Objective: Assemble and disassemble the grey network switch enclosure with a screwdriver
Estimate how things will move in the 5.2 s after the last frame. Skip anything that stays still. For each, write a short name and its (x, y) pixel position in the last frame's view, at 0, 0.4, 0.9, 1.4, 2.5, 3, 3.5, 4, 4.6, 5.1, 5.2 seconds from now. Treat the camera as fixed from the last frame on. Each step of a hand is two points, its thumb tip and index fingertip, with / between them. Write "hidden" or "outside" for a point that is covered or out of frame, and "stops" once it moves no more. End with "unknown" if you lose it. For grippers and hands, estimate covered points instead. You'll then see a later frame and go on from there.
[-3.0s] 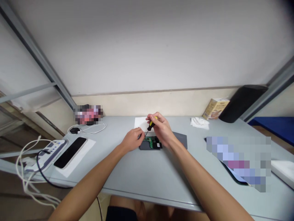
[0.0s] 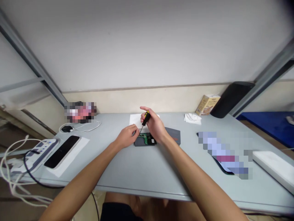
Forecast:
black and yellow screwdriver: (145, 121) (146, 124) (145, 125) (146, 123) (145, 124) (146, 124) (146, 124) (146, 123) (144, 121) (151, 120) (165, 113)
right hand: (149, 107)/(141, 110) (145, 110)/(147, 116) (143, 112)/(148, 117) (144, 112)/(149, 117) (146, 110)/(147, 115) (145, 110)/(147, 114) (146, 110)/(146, 114) (148, 109)/(147, 114) (148, 108)/(142, 111) (150, 107)/(160, 112) (166, 98)/(171, 103)

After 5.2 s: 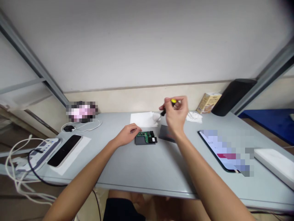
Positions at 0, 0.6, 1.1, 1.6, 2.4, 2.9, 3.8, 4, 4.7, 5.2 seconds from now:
black and yellow screwdriver: (164, 112) (178, 132) (162, 138) (164, 113) (147, 121) (153, 119) (153, 118) (153, 118) (151, 118) (174, 114)
grey metal switch cover: (168, 133) (165, 135) (152, 140) (148, 138) (145, 134) stops
left hand: (140, 129)/(141, 133) (139, 147)/(144, 129) (143, 148)/(145, 131) (145, 145)/(146, 133) (129, 121)/(131, 128) (139, 124)/(139, 121) (137, 121)/(139, 123) (137, 122)/(140, 123) (138, 123)/(138, 124) (145, 127)/(149, 125)
right hand: (166, 97)/(171, 101) (168, 138)/(166, 131) (156, 147)/(151, 135) (156, 111)/(154, 109) (151, 115)/(150, 119) (158, 111)/(155, 116) (159, 110)/(156, 115) (159, 110)/(155, 116) (154, 112)/(154, 115) (185, 100)/(180, 110)

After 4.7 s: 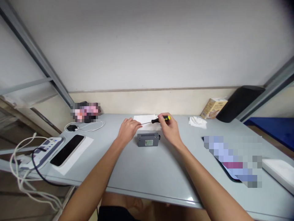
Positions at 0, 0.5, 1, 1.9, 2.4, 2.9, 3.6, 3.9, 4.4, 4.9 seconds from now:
black and yellow screwdriver: (155, 121) (180, 119) (177, 123) (169, 120) (173, 121) (163, 121) (154, 120) (153, 121) (151, 122) (150, 122)
grey network switch base with circuit board: (148, 141) (150, 141) (151, 140) (155, 141) (154, 140) (154, 140) (154, 139) (151, 139) stops
left hand: (142, 125)/(141, 126) (150, 130)/(153, 128) (154, 138)/(157, 135) (156, 138)/(160, 137) (156, 137)/(159, 138) (156, 137)/(160, 138) (157, 140)/(161, 137) (137, 120)/(141, 121) (136, 126)/(137, 126) (136, 126)/(138, 127)
right hand: (159, 115)/(158, 118) (192, 105)/(186, 115) (182, 108)/(182, 119) (173, 112)/(170, 105) (186, 108)/(176, 109) unknown

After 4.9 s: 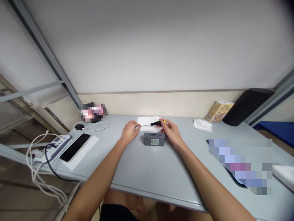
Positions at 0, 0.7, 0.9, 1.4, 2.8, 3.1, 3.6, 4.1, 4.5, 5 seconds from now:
black and yellow screwdriver: (154, 123) (155, 123) (155, 122) (158, 120) (163, 124) (163, 124) (160, 124) (152, 120) (168, 121) (175, 121)
grey network switch base with circuit board: (154, 140) (154, 140) (154, 140) (154, 140) (154, 140) (155, 140) (155, 141) (155, 141) (155, 141) (167, 141)
grey metal switch cover: (154, 136) (154, 136) (154, 136) (154, 136) (154, 136) (155, 136) (155, 136) (155, 137) (155, 137) (167, 137)
left hand: (139, 127)/(141, 128) (139, 125)/(140, 126) (139, 125)/(141, 126) (141, 122)/(141, 121) (147, 135)/(150, 133) (148, 136)/(151, 133) (147, 137)/(151, 134) (146, 138)/(152, 133) (148, 137)/(152, 134) (158, 138)/(159, 137)
right hand: (160, 120)/(158, 120) (162, 118)/(160, 119) (163, 118)/(160, 119) (167, 115)/(163, 117) (172, 113)/(168, 118) (171, 114)/(167, 118) (163, 118)/(160, 115) (150, 112)/(152, 114) (176, 110)/(173, 117) (183, 114)/(181, 121)

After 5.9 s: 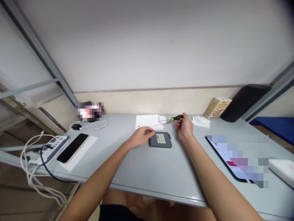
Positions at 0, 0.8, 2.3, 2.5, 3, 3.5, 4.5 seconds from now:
black and yellow screwdriver: (175, 118) (170, 117) (157, 118) stops
grey network switch base with circuit board: (160, 139) (158, 134) (155, 134) stops
grey metal switch cover: (160, 142) (158, 134) (155, 134) stops
left hand: (155, 135)/(155, 133) (153, 131)/(151, 137) (141, 125)/(141, 126) stops
right hand: (183, 112)/(182, 118) (178, 110)/(175, 115) (166, 113)/(162, 114) stops

